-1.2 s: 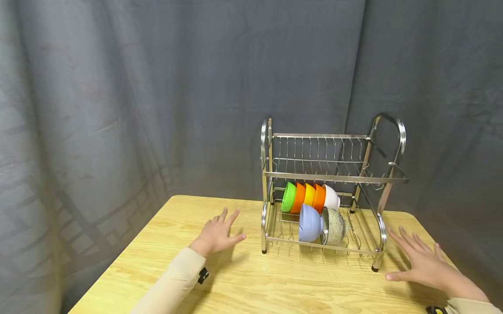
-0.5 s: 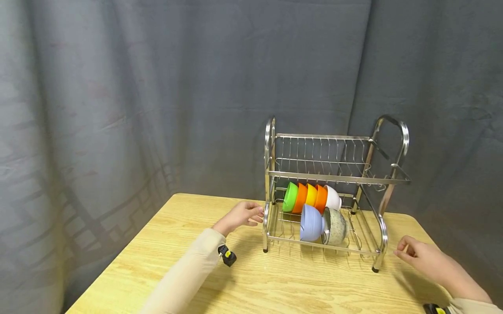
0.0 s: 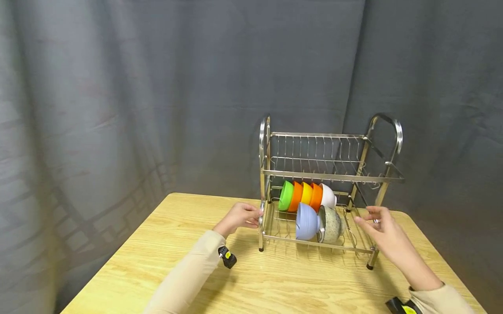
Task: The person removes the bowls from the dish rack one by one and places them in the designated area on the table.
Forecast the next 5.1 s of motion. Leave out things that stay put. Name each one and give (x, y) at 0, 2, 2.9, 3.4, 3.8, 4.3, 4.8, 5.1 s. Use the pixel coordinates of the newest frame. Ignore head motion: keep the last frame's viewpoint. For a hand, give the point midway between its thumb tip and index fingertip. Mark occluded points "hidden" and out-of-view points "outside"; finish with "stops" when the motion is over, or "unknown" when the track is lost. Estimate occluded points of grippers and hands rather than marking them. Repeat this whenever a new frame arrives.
speckled ceramic bowl with blue rim: (331, 224) (344, 222) (311, 245) (313, 240) (313, 241) (306, 238) (304, 238) (294, 234)
left hand: (266, 217) (265, 217) (257, 203) (294, 236) (298, 237) (293, 236) (291, 236) (279, 229)
right hand: (367, 215) (366, 220) (332, 243) (338, 238) (336, 239) (381, 213) (383, 226) (382, 227)

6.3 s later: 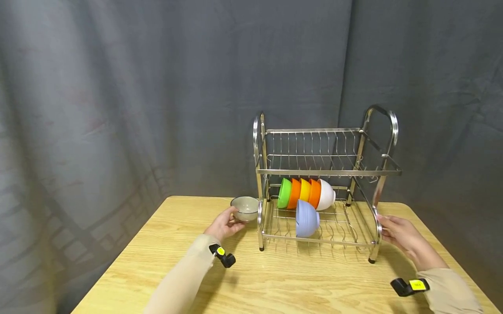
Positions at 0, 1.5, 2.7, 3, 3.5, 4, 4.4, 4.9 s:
light blue bowl: (307, 218) (307, 218) (307, 218) (307, 218) (308, 221) (310, 219) (321, 199) (318, 213)
left hand: (240, 216) (237, 222) (264, 211) stops

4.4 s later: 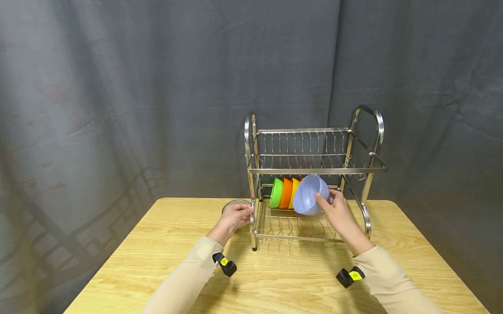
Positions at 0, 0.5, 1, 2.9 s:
light blue bowl: (310, 194) (308, 208) (305, 226) (297, 218)
left hand: (256, 211) (256, 211) (253, 206) (283, 216)
right hand: (325, 195) (329, 208) (326, 223) (376, 206)

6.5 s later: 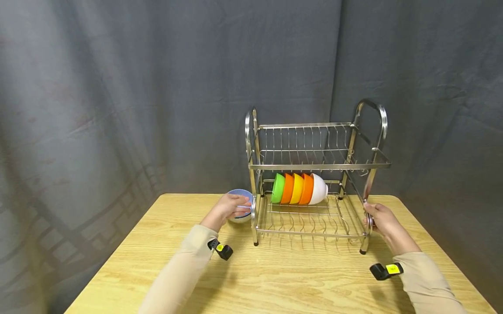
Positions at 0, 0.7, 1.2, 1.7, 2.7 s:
white bowl: (319, 189) (319, 189) (319, 189) (318, 189) (322, 178)
left hand: (248, 200) (256, 208) stops
right hand: (369, 210) (371, 210) (337, 198) (322, 188) (327, 187)

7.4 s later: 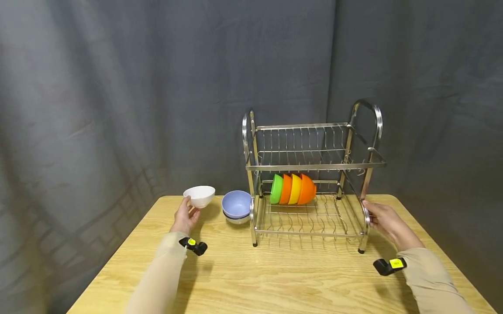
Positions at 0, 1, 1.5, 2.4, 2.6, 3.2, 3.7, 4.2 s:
white bowl: (200, 196) (209, 205) stops
left hand: (191, 199) (204, 207) unknown
right hand: (368, 207) (368, 207) (368, 208) (368, 208) (368, 208) (367, 208) (325, 194) (311, 190)

